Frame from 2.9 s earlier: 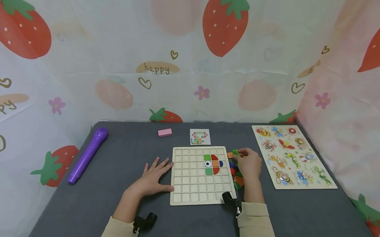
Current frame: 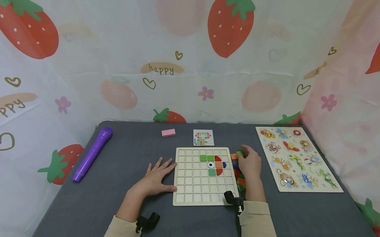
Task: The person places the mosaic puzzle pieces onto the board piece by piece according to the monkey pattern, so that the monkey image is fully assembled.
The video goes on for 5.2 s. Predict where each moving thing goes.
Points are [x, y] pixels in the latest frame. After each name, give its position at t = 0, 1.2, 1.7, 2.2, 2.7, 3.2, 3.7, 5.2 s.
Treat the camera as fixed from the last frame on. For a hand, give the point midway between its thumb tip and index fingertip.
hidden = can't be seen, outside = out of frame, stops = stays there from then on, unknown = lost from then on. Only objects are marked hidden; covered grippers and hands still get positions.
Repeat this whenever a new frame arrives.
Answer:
light green square tile: [240, 153] [236, 151] [214, 150] [203, 155] [197, 156] stops
right hand: [234, 147] [229, 147] [211, 148] [200, 152] [195, 152] [195, 153] [193, 156] [230, 168]

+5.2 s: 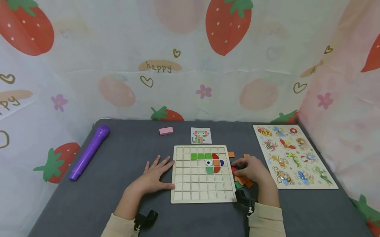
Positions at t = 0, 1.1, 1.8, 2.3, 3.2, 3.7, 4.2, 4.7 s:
red quarter-circle tile: [234, 170] [234, 161] [236, 158] [229, 153] [197, 156] [188, 156] stops
right hand: [228, 165] [227, 158] [228, 158] [223, 152] [195, 152] [187, 151] stops

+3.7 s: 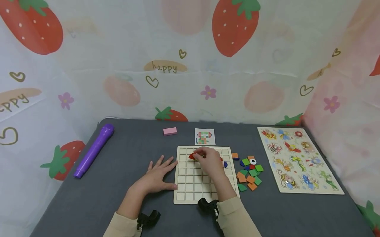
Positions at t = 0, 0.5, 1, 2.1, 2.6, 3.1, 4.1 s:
right hand: [191, 151] [188, 152] [188, 152] [227, 150] [244, 154] [244, 156] [248, 156]

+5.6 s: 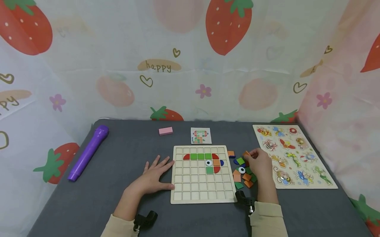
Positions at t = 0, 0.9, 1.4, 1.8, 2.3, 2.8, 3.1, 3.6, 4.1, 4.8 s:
orange square tile: [246, 153] [205, 153] [192, 159] [187, 163] stops
blue semicircle tile: [232, 157] [232, 157] [232, 157] [232, 157] [232, 157] [232, 157] [232, 157] [232, 157] [232, 157] [225, 151]
right hand: [240, 153] [203, 150] [191, 155] [186, 157] [185, 159] [193, 155] [207, 150] [225, 150] [226, 153] [218, 148]

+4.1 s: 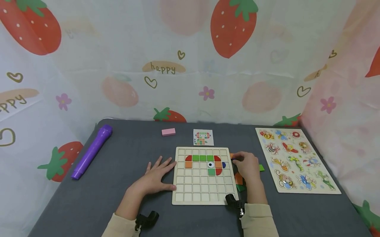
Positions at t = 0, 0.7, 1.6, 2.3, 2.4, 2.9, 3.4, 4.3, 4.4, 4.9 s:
blue semicircle tile: [234, 159] [227, 153] [190, 165] [183, 164] stops
right hand: [228, 155] [220, 150] [187, 158] [179, 159] [180, 158] [182, 161] [194, 158] [230, 156] [233, 156] [243, 158]

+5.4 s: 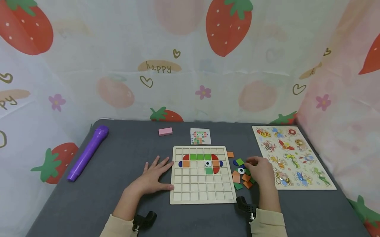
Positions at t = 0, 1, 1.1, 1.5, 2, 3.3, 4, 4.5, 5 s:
red quarter-circle tile: [247, 165] [237, 157] [231, 157] [216, 159] [197, 164] [186, 171] stops
right hand: [239, 159] [231, 151] [225, 151] [212, 154] [195, 161] [184, 168] [191, 162] [212, 156] [211, 156]

